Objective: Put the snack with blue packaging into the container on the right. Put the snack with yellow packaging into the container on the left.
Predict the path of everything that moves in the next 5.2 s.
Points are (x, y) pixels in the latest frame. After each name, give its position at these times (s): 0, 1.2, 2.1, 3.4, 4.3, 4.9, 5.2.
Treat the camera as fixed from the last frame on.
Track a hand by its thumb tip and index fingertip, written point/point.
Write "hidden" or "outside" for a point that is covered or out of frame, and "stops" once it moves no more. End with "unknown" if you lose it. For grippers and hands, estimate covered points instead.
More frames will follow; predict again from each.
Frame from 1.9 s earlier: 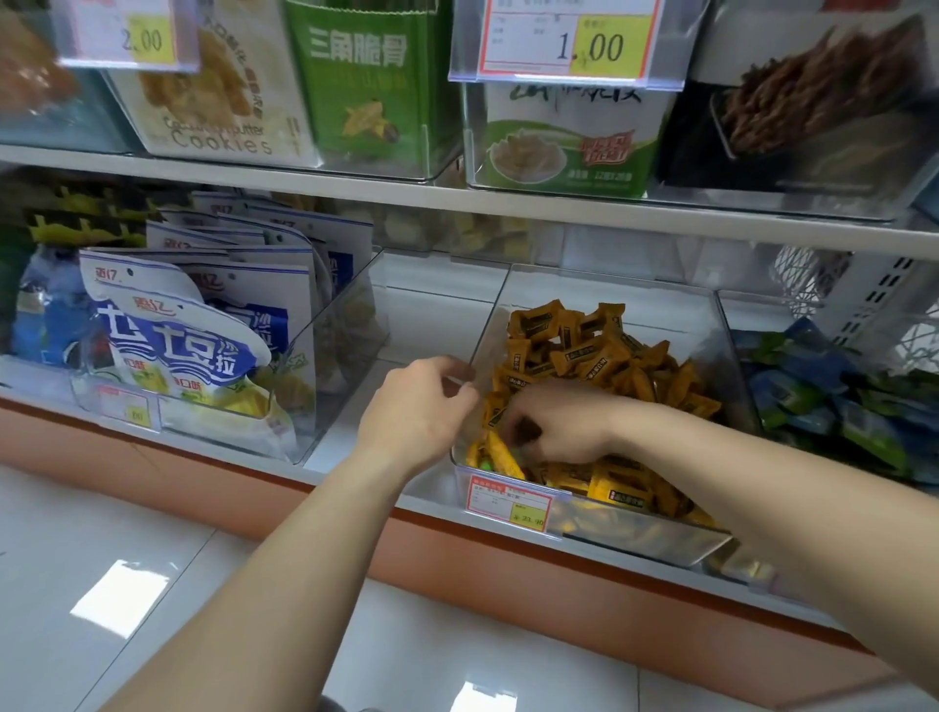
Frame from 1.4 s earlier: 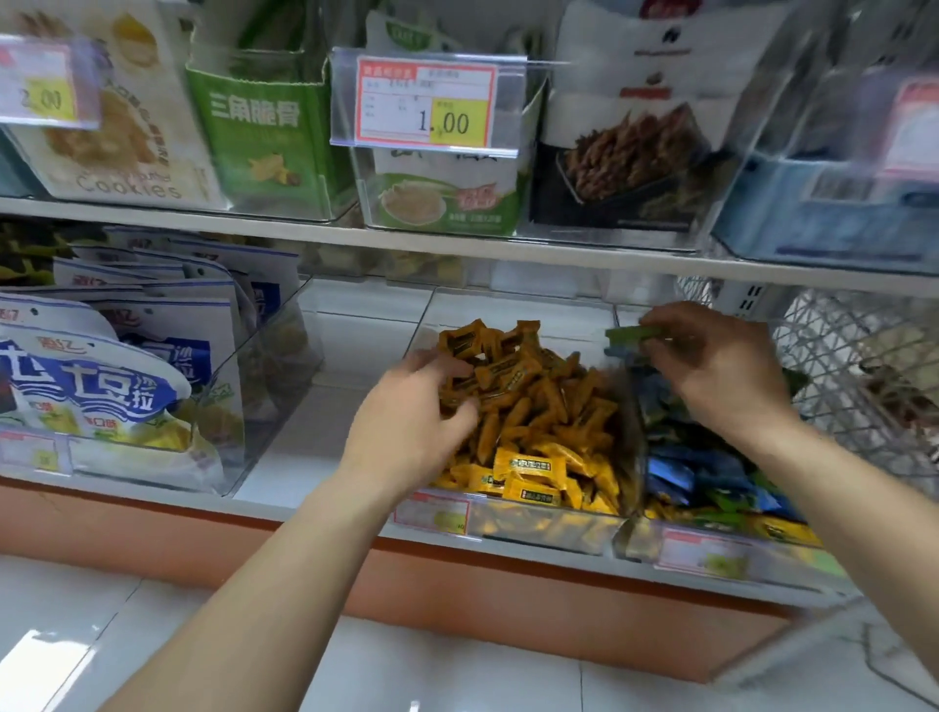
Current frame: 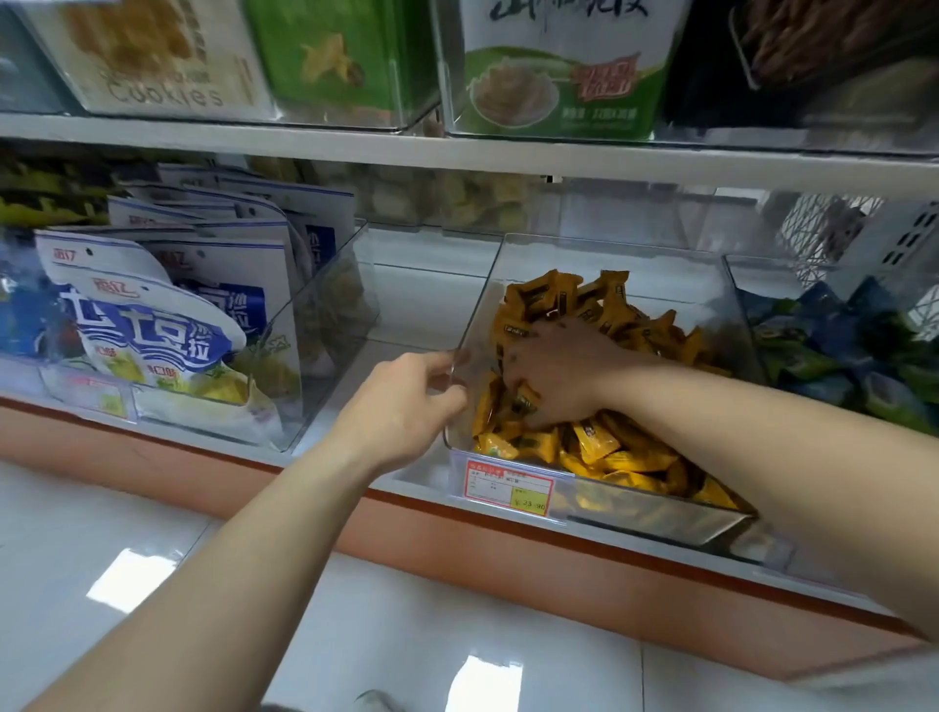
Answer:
blue-green snack packet: hidden hidden hidden hidden (548, 346) (799, 312) (798, 310)
left hand: (461, 385)/(473, 353) (464, 387)/(479, 363) (470, 387)/(481, 390) (467, 387)/(484, 376) (471, 355)/(460, 301) (654, 392)/(607, 349) (637, 364)/(623, 338)
right hand: (514, 428)/(506, 395) (516, 395)/(561, 333) (509, 345)/(515, 370) (555, 389)/(565, 361) (539, 366)/(525, 343) (821, 341)/(817, 314) (832, 312)/(814, 323)

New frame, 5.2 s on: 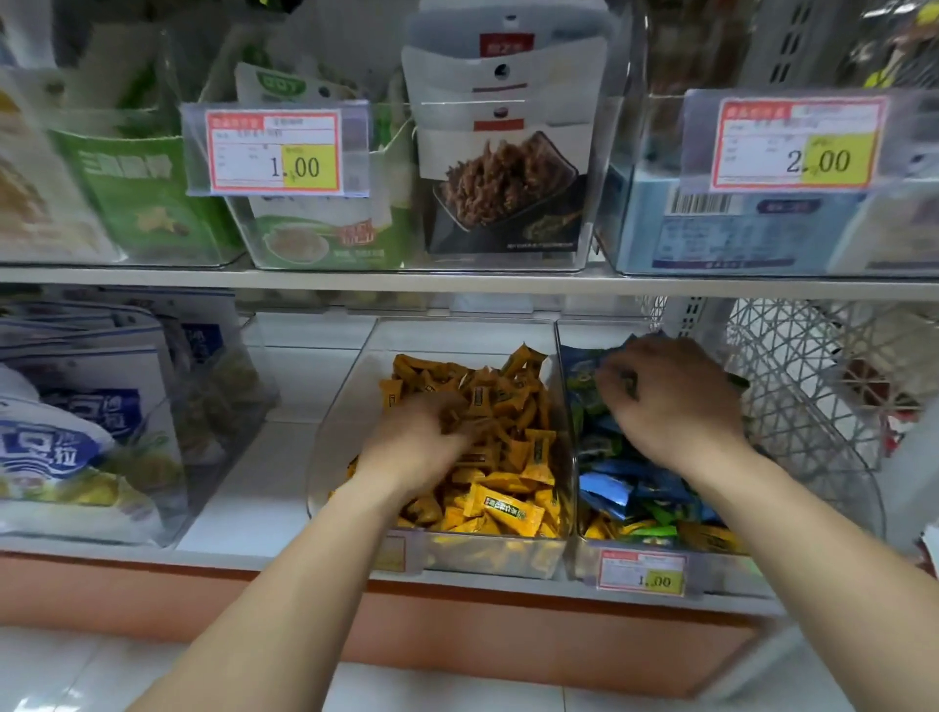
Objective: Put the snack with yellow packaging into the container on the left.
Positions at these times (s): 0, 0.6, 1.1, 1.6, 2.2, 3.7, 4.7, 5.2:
bunch of yellow snack packets: hidden hidden hidden hidden hidden (736, 547) (701, 531) (730, 535)
left hand: (477, 421)/(471, 399) (460, 402)/(426, 413) (453, 355)/(471, 385) (463, 377)/(462, 370) (430, 428)/(418, 404) (656, 507)/(656, 479) (679, 521)/(682, 485) (701, 527)/(703, 519)
right hand: (599, 366)/(602, 373) (515, 433)/(520, 385) (521, 421)/(531, 381) (525, 425)/(532, 377) (542, 426)/(536, 388) (734, 447)/(720, 429) (726, 529)/(692, 516) (737, 560)/(744, 540)

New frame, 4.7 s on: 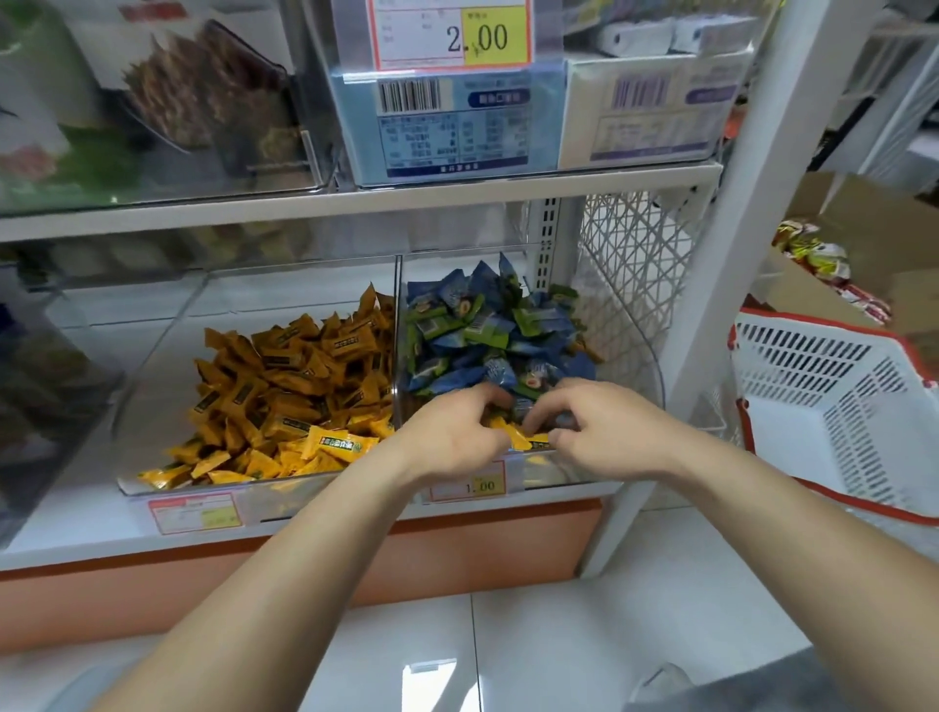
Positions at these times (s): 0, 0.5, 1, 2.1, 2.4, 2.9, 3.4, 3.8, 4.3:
bunch of yellow snack packets: (518, 435) (534, 434) (545, 373) (381, 349) hidden hidden hidden hidden hidden
bunch of yellow snack packets: hidden hidden hidden hidden (538, 442) (538, 442) (552, 439) (545, 433) (530, 422)
left hand: (503, 430)/(514, 397) (519, 431)/(520, 424) (506, 384)/(510, 391) (394, 323)/(376, 307) (317, 343)/(295, 313) (543, 474)/(538, 420) (543, 492)/(537, 420) (538, 493)/(530, 436) (551, 462)/(537, 420)
right hand: (543, 430)/(518, 424) (549, 454)/(550, 436) (570, 360)/(571, 353) (386, 389)/(383, 320) (473, 366)/(471, 329) (556, 439)/(531, 417) (575, 485)/(539, 432) (558, 471)/(529, 438) (537, 437)/(535, 429)

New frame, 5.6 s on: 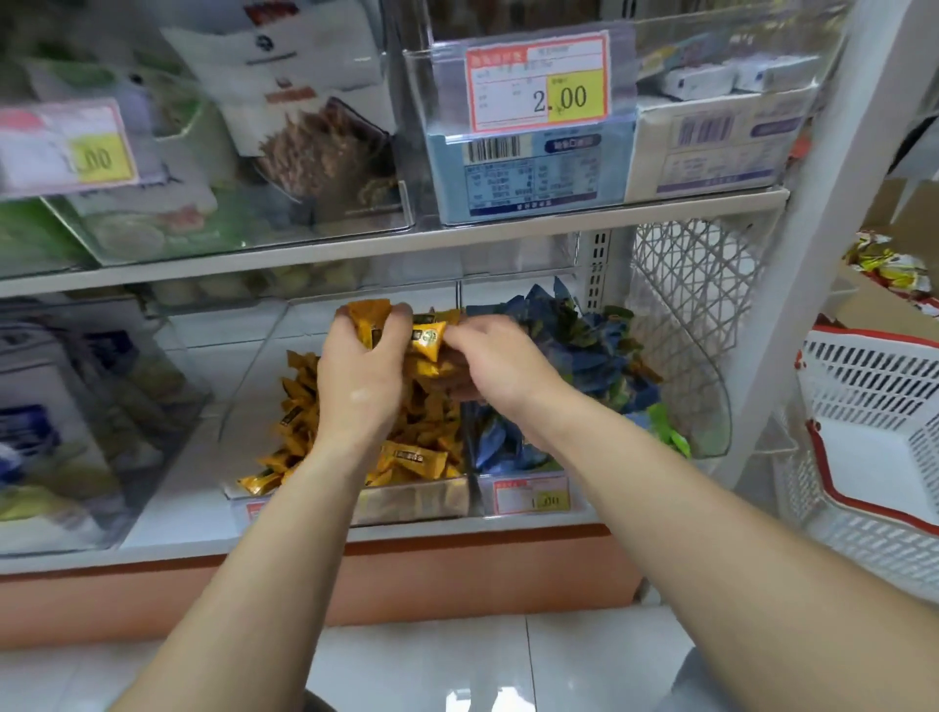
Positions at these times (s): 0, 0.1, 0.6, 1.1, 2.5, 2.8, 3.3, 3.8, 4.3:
bunch of yellow snack packets: (411, 335) (384, 348) hidden hidden hidden hidden hidden hidden hidden
blue-green snack packet: hidden hidden hidden hidden hidden (484, 401) (513, 430) hidden hidden
blue-green snack packet: hidden hidden hidden hidden (593, 434) (559, 391) (592, 334) hidden hidden
bunch of yellow snack packets: hidden hidden hidden hidden hidden (508, 459) (508, 459) (490, 458) (489, 463)
left hand: (402, 300)/(398, 326) (374, 311)/(368, 331) (441, 385)/(430, 366) (481, 415)/(456, 375) (562, 490)/(555, 465) (515, 391)/(526, 382) (462, 387)/(435, 359) (489, 464)/(464, 414) (488, 475)/(461, 417)
right hand: (441, 332)/(426, 358) (418, 347)/(411, 365) (513, 353)/(502, 345) (511, 461)/(481, 443) (591, 445)/(568, 406) (556, 389)/(534, 365) (589, 340)/(579, 325) (493, 440)/(474, 430) (494, 466)/(466, 449)

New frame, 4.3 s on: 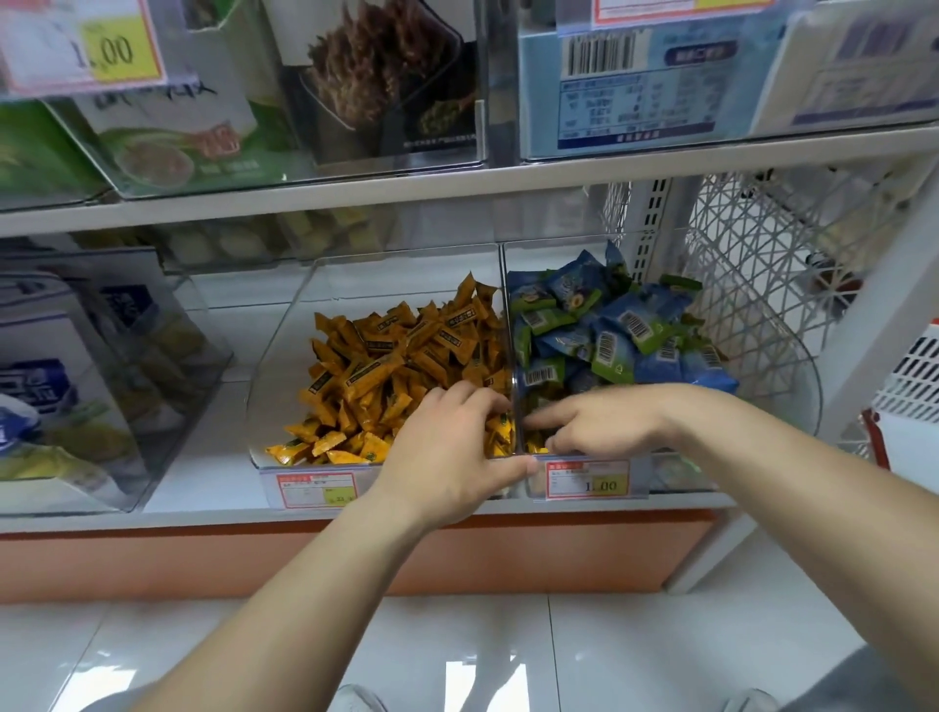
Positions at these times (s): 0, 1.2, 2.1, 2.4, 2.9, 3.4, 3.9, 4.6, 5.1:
bunch of yellow snack packets: (537, 442) (556, 444) (591, 309) (583, 302) (561, 301) (574, 310) (549, 342) (424, 319) hidden
left hand: (541, 454)/(508, 391) (534, 456)/(511, 405) (585, 390)/(545, 291) (570, 329)/(551, 282) (547, 308)/(534, 293) (537, 309)/(516, 306) (506, 275)/(512, 293) (440, 311)/(420, 297) (486, 342)/(488, 325)
right hand: (544, 446)/(510, 426) (517, 490)/(534, 466) (551, 326)/(562, 305) (550, 298)/(545, 298) (566, 301)/(542, 293) (594, 294)/(578, 284) (539, 282)/(535, 289) (435, 275)/(428, 279) (556, 317)/(552, 315)

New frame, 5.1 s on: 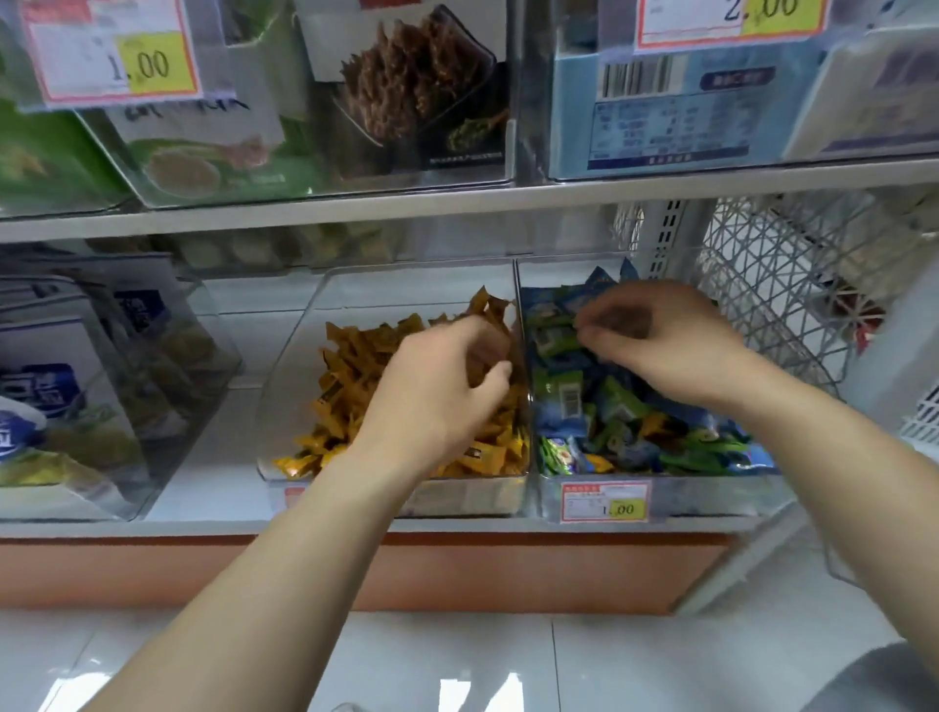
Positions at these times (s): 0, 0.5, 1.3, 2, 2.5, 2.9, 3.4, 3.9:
yellow snack packet: (599, 462) (613, 438) (642, 389) hidden hidden hidden hidden hidden
yellow snack packet: (651, 424) (663, 412) (677, 377) hidden hidden hidden hidden hidden
yellow snack packet: hidden hidden hidden hidden hidden hidden (653, 463) (626, 386)
left hand: (505, 359)/(507, 342) (609, 439)/(607, 433) (650, 375)/(647, 341) (522, 369)/(487, 327) (640, 513)/(627, 448) (648, 508)/(639, 454) (600, 410)/(594, 372) (650, 413)/(633, 349)
right hand: (576, 335)/(572, 334) (663, 439)/(632, 392) (672, 355)/(677, 349) (632, 494)/(618, 465) (659, 524)/(621, 459) (652, 524)/(616, 468) (636, 481)/(627, 452) (633, 382)/(632, 371)

